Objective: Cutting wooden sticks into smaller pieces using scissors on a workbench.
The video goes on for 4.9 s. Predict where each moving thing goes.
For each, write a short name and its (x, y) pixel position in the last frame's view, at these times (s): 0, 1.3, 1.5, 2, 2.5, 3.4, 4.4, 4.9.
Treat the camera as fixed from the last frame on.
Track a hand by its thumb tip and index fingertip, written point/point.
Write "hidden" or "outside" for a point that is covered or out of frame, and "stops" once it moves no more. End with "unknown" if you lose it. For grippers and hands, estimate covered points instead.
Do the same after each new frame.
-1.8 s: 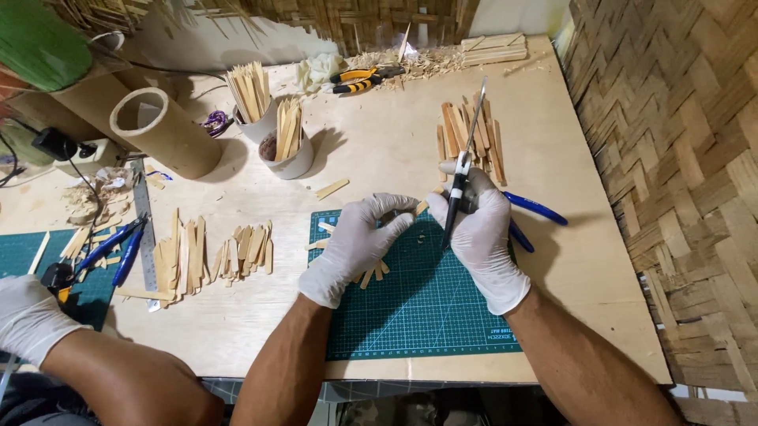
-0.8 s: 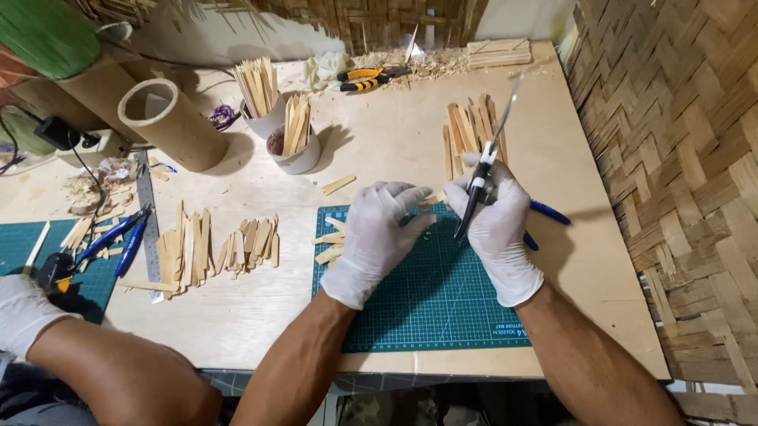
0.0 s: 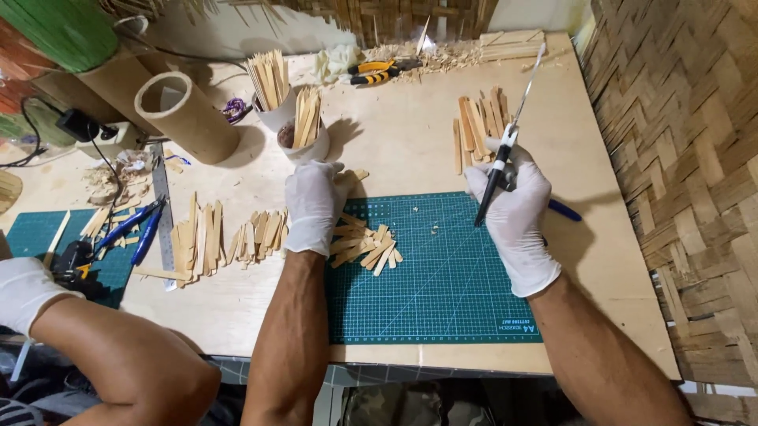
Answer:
black and white scissors: (505, 148) (487, 152) (481, 150) (481, 149) (480, 148) (485, 159) (458, 164) (463, 163)
short flat wooden stick piece: hidden hidden hidden hidden hidden (442, 205) (379, 155) (408, 175)
left hand: (347, 175)/(343, 168) (338, 216)/(349, 213) (341, 215)/(355, 212) (352, 231)/(360, 227) (352, 217)/(359, 210) (439, 203)/(447, 192) (386, 164)/(389, 163) (412, 181)/(414, 182)
right hand: (467, 167)/(487, 141) (462, 166)/(477, 141) (458, 169)/(477, 146) (461, 167)/(479, 141) (459, 167)/(478, 141) (453, 182)/(469, 150) (454, 185)/(463, 151) (441, 190)/(458, 155)

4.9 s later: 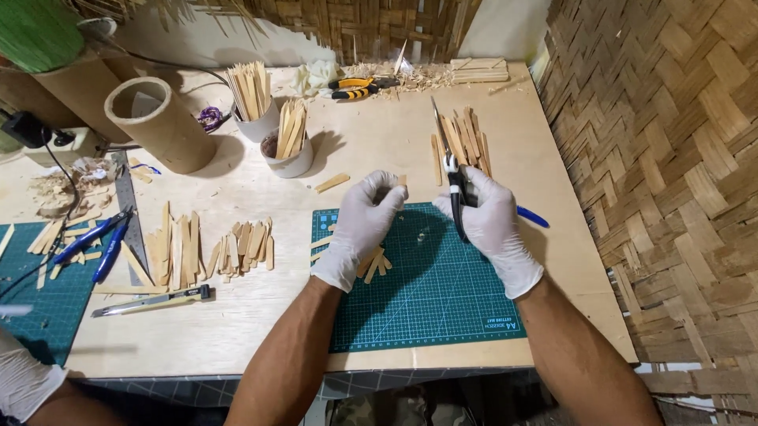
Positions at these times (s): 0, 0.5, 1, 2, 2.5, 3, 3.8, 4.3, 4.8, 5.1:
black and white scissors: (452, 173) (386, 212) (333, 207) (292, 196) (290, 194) (293, 193) (304, 196) (343, 212) (444, 167) (443, 153)
short flat wooden stick piece: (402, 183) hidden hidden hidden hidden hidden hidden (318, 163) hidden hidden
left hand: (405, 190)/(407, 191) (389, 174)/(395, 179) (327, 158)/(312, 172) (271, 151)/(262, 153) (275, 153)/(262, 154) (283, 157)/(269, 153) (290, 149)/(282, 153) (320, 155)/(326, 158) (332, 215)/(331, 217) (360, 237)/(358, 239)
right hand: (433, 198)/(448, 166) (391, 238)/(406, 232) (426, 243)/(422, 243) (386, 249)/(384, 244) (394, 182)/(397, 189) (403, 195)/(401, 210) (372, 113)/(370, 101) (354, 240)/(356, 205) (428, 193)/(438, 157) (430, 185)/(440, 155)

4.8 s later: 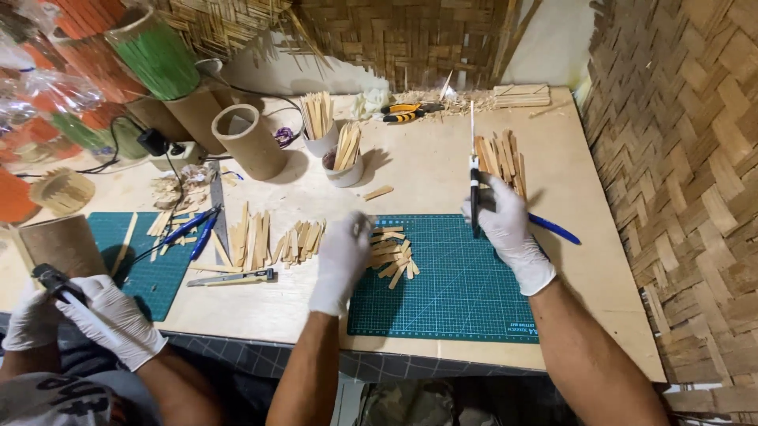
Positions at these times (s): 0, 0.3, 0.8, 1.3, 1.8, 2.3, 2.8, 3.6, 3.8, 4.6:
black and white scissors: (474, 183) (474, 171) (482, 176) (472, 181) (481, 185) (471, 197) (494, 183) (450, 207) stops
short flat wooden stick piece: hidden hidden (427, 169) (427, 171) (454, 207) (453, 212) (460, 196) (404, 165) (406, 164) (413, 166)
left hand: (375, 220)/(373, 222) (398, 243)/(396, 245) (430, 175)/(430, 171) (429, 176)/(431, 174) (462, 211)/(466, 206) (458, 220)/(461, 216) (464, 207)/(459, 196) (413, 164)/(415, 172) (418, 167)/(419, 176) (424, 171)/(426, 177)
right hand: (458, 205)/(470, 174) (461, 198)/(471, 172) (466, 200)/(477, 175) (454, 202)/(463, 172) (464, 207)/(475, 175) (463, 220)/(460, 185) (474, 205)/(483, 173) (443, 231)/(440, 210) stops

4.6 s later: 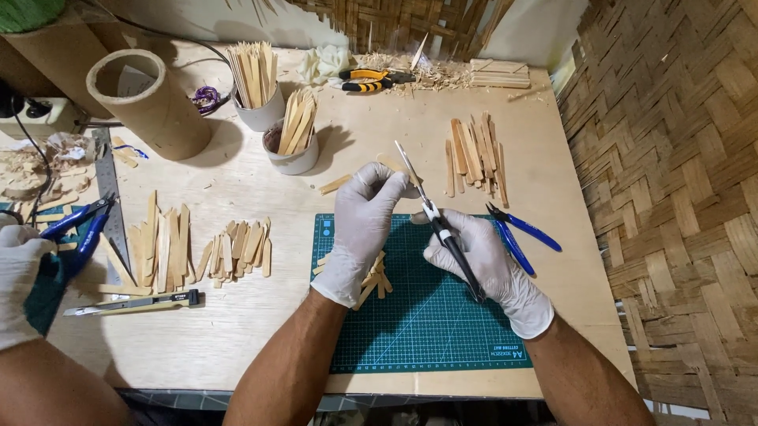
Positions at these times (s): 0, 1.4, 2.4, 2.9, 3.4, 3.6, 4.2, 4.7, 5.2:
black and white scissors: (437, 221) (439, 225) (453, 210) (476, 197) (505, 182) (509, 179) (508, 179) (498, 185) (456, 221)
short flat wooden stick piece: (396, 167) (394, 172) (393, 167) (451, 221) (458, 222) (461, 217) (465, 223) (463, 224) (385, 155)
left hand: (410, 175)/(412, 183) (410, 177)/(413, 189) (407, 172)/(408, 182) (454, 230)/(447, 234) (460, 218)/(465, 226) (462, 223)/(465, 226) (459, 224)/(469, 231) (459, 223)/(463, 234) (387, 163)/(397, 164)
right hand: (420, 251)/(416, 221) (421, 257)/(420, 227) (425, 234)/(430, 205) (445, 219)/(458, 180) (463, 207)/(479, 177) (466, 201)/(485, 174) (467, 205)/(482, 173) (460, 209)/(471, 178) (437, 258)/(434, 223)

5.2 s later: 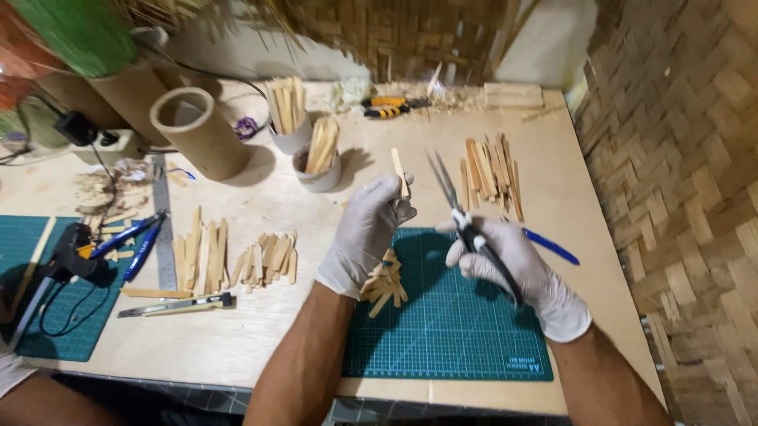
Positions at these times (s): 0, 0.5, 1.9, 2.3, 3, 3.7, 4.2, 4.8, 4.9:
black and white scissors: (467, 232) (450, 244) (443, 252) (433, 263) (436, 259) (436, 259) (428, 257) stops
short flat wooden stick piece: (399, 172) (379, 167) (375, 173) (373, 184) (393, 193) (400, 194) stops
left hand: (401, 178)/(410, 180) (387, 172)/(385, 176) (374, 173)/(389, 169) (390, 183)/(381, 200) (409, 194)/(401, 216) (417, 198)/(403, 221) stops
right hand: (448, 266)/(446, 235) (444, 277)/(435, 247) (445, 291)/(424, 270) (437, 308)/(413, 281) (432, 308)/(431, 295) (432, 297)/(437, 287) (426, 293)/(431, 283) stops

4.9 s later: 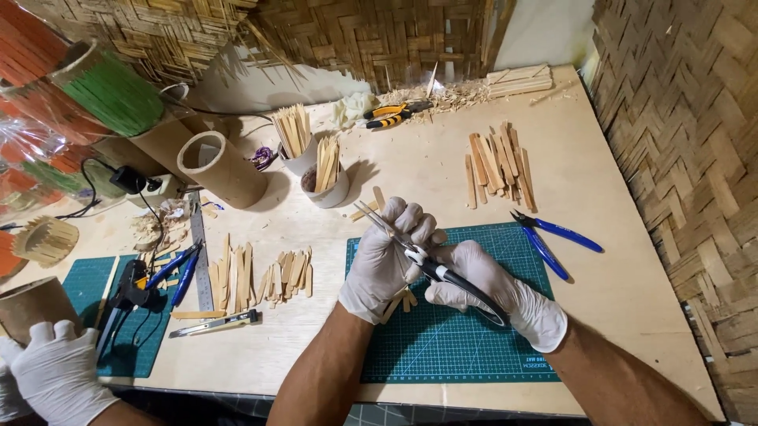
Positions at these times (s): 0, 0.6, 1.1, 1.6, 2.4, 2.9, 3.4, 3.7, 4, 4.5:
black and white scissors: (424, 262) (440, 262) (493, 202) (494, 198) (488, 198) (468, 213) (464, 214) (480, 199) (506, 185) (509, 189)
short flat wooden stick piece: (380, 201) (396, 201) (438, 212) (443, 214) (448, 221) (449, 224) (444, 234) (458, 226) (475, 222) (476, 228)
left hand: (400, 209)/(386, 228) (398, 196)/(395, 203) (439, 210)/(440, 215) (448, 213)/(448, 222) (450, 217)/(454, 222) (453, 212)/(455, 216) (455, 219)/(455, 220) (464, 229)/(469, 212) (463, 239)/(486, 215) (485, 243)/(473, 224)
right hand: (426, 298)/(426, 286) (433, 306)/(426, 275) (456, 224)/(471, 193) (455, 227)/(466, 195) (461, 228)/(463, 198) (447, 233)/(453, 200) (458, 233)/(458, 200) (475, 218)/(483, 185) (485, 207)/(504, 176) (479, 208)/(499, 178)

